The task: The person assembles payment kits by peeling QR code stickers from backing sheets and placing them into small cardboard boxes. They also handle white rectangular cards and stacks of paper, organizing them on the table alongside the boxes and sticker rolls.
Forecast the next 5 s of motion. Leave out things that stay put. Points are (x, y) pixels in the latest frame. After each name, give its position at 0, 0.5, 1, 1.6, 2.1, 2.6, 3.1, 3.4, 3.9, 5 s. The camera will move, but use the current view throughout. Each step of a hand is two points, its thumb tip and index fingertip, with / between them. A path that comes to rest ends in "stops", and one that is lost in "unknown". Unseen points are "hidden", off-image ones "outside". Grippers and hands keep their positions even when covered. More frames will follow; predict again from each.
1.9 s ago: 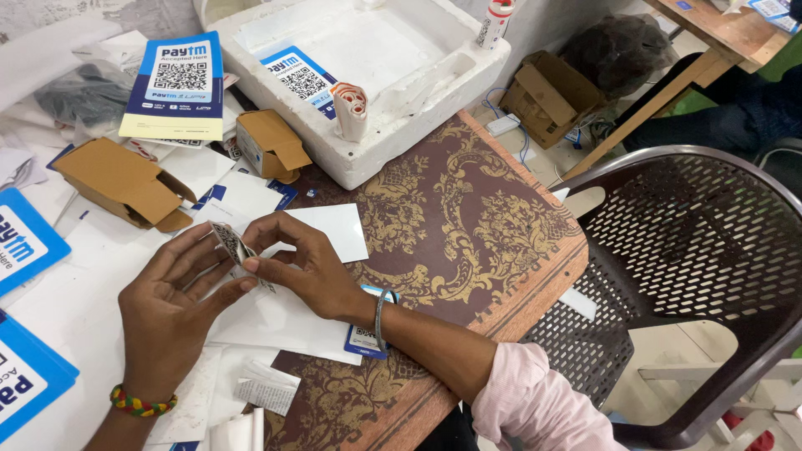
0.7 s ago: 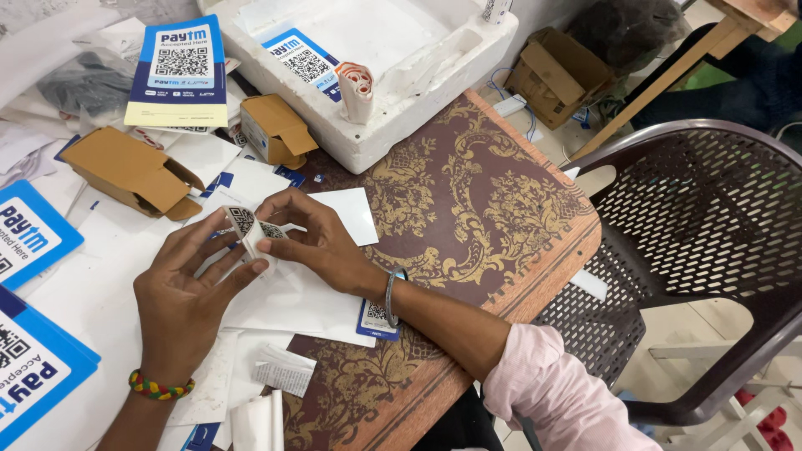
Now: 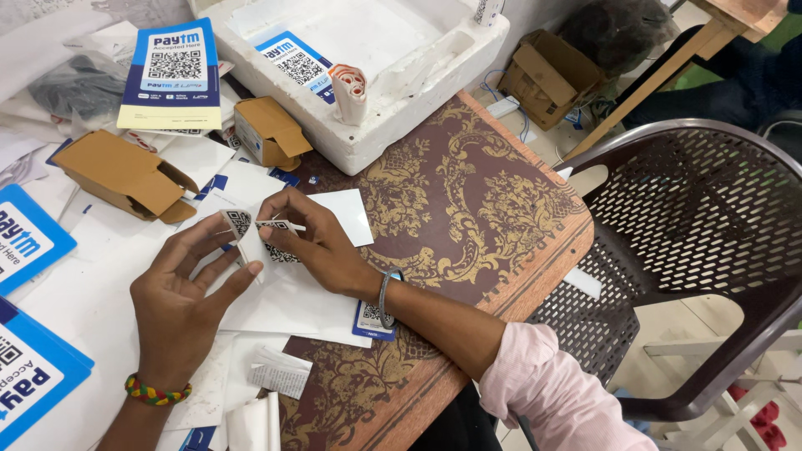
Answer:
stack of small QR code stickers: (254, 238) (268, 242) (254, 248) (246, 247) (244, 248) (245, 253) (240, 271) (245, 268) (243, 255) (244, 239)
left hand: (252, 270)/(224, 219) (270, 279)/(236, 220) (267, 285)/(232, 218) (271, 286)/(226, 214) (277, 284)/(225, 215) (285, 285)/(229, 228) (285, 294)/(233, 236) (283, 291)/(233, 235) (282, 288)/(222, 222) (274, 277)/(219, 216)
right hand: (262, 235)/(263, 225) (270, 225)/(273, 223) (265, 232)/(263, 232) (258, 252)/(252, 232) (257, 256)/(245, 231) (255, 273)/(247, 245) (246, 295)/(235, 260) (246, 296)/(243, 259) (250, 280)/(247, 252) (257, 254)/(257, 232)

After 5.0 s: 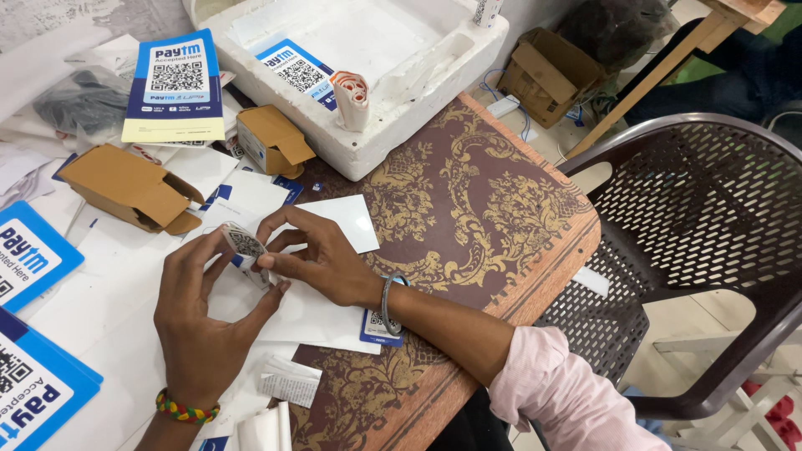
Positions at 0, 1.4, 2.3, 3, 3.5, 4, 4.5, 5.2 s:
stack of small QR code stickers: (248, 248) (250, 256) (252, 258) (262, 244) (277, 211) (260, 233) (263, 235) (279, 211)
left hand: (279, 286)/(223, 226) (282, 287)/(228, 230) (289, 296)/(236, 232) (247, 261)/(243, 241) (278, 213)/(295, 191) (288, 225)/(295, 190) (292, 237)/(289, 190) (280, 225)/(288, 186)
right hand: (261, 263)/(261, 241) (263, 268)/(257, 249) (260, 280)/(256, 256) (277, 245)/(265, 232) (286, 233)/(278, 212) (276, 236)/(268, 218) (284, 231)/(277, 207) (304, 215)/(288, 204)

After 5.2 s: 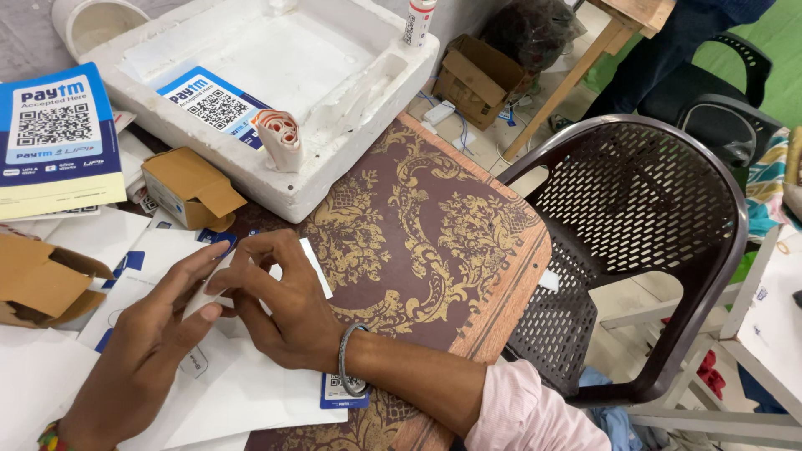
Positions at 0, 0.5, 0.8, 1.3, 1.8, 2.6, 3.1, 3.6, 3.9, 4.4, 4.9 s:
stack of small QR code stickers: (211, 288) (214, 291) (202, 296) (369, 106) (351, 87) (345, 109) (334, 121) (362, 218) (366, 233) (234, 306) (233, 314)
left hand: (214, 305)/(220, 250) (221, 315)/(209, 245) (210, 318)/(193, 234) (252, 337)/(228, 244) (267, 346)/(262, 270) (268, 345)/(264, 295) (267, 345)/(269, 292) (263, 339)/(267, 278) (265, 340)/(267, 277) (268, 335)/(205, 244) (263, 347)/(215, 252)
right hand: (243, 289)/(219, 284) (240, 291)/(226, 256) (221, 296)/(201, 261) (392, 97)/(377, 98) (366, 67)/(355, 70) (379, 103)/(344, 95) (346, 106)/(341, 98) (375, 205)/(358, 193) (376, 224)/(360, 214) (249, 295)/(243, 272) (243, 301)/(239, 277)

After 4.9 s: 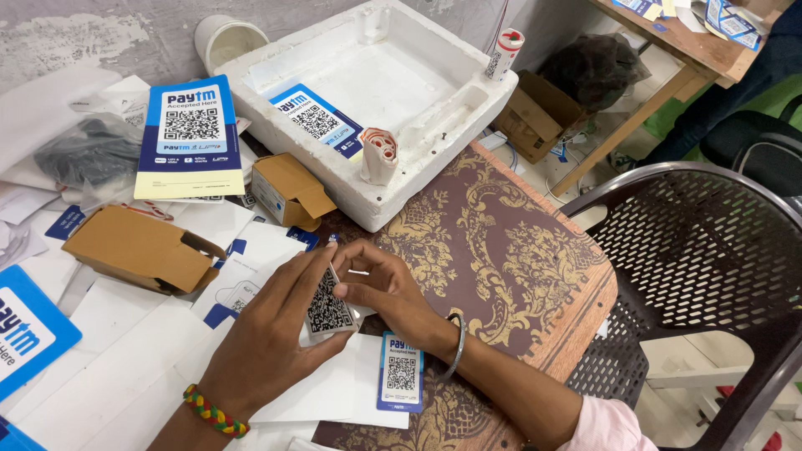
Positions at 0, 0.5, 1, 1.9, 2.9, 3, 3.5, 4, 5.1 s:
stack of small QR code stickers: (328, 304) (329, 309) (340, 298) (336, 286) (328, 281) (328, 280) (333, 281) (345, 284) (438, 211)
left hand: (348, 339)/(326, 247) (358, 346)/(327, 244) (351, 334)/(335, 252) (345, 327)/(328, 250) (320, 306)/(310, 258) (319, 310)/(310, 254) (334, 315)/(313, 250) (349, 324)/(312, 250) (344, 319)/(313, 247)
right hand: (337, 294)/(333, 272) (336, 296)/(326, 272) (345, 292)/(334, 264) (347, 284)/(326, 259) (345, 278)/(325, 275) (338, 283)/(325, 277) (338, 283)/(329, 280) (369, 283)/(337, 271) (445, 208)/(437, 203)

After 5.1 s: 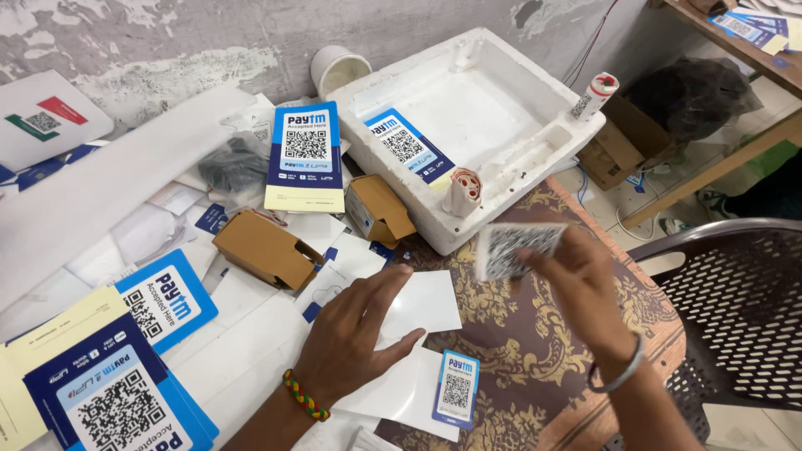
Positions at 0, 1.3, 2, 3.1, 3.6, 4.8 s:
stack of small QR code stickers: (516, 251) (450, 109) stops
long white backing sheet: (417, 303) (410, 304) (440, 305) (454, 356) (541, 286) (530, 286)
left hand: (419, 334)/(403, 269) (392, 322)/(380, 284) (410, 318)/(389, 266) (403, 311)/(403, 313) (420, 361)/(415, 325) (425, 375)/(408, 354)
right hand: (524, 248)/(516, 243) (431, 354)/(411, 279) (463, 285)/(465, 267) (485, 417)/(502, 321) (545, 332)/(550, 298) (532, 335)/(551, 299)

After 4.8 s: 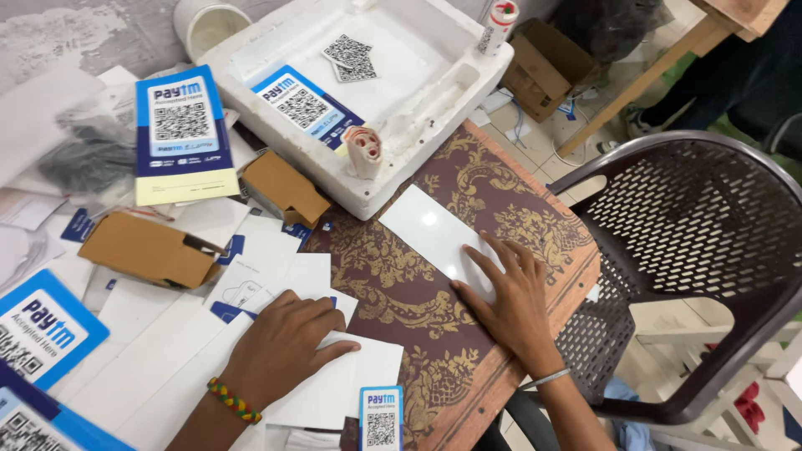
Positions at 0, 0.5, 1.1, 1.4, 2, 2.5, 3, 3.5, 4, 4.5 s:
long white backing sheet: (445, 242) (442, 248) (436, 264) (430, 264) (427, 281) (427, 281) (427, 281) (427, 281) (405, 278) (422, 281)
long white backing sheet: (345, 380) (345, 380) (345, 380) (345, 380) (329, 385) (342, 333) (360, 341) (448, 260) (447, 253) (451, 245)
left hand: (353, 348)/(336, 330) (352, 348)/(334, 330) (351, 361)/(339, 332) (350, 376)/(332, 339) (348, 366)/(343, 332) (320, 367)/(320, 285) (334, 383)/(348, 299) (316, 317)/(298, 255) (315, 318)/(302, 261) (314, 322)/(304, 266)
right hand: (458, 287)/(473, 249) (455, 293)/(467, 257) (453, 299)/(462, 267) (457, 299)/(464, 265) (379, 367)/(380, 342) (426, 321)/(438, 292) (382, 402)/(395, 319) (463, 319)/(480, 267) (453, 301)/(471, 240) (461, 302)/(484, 231)

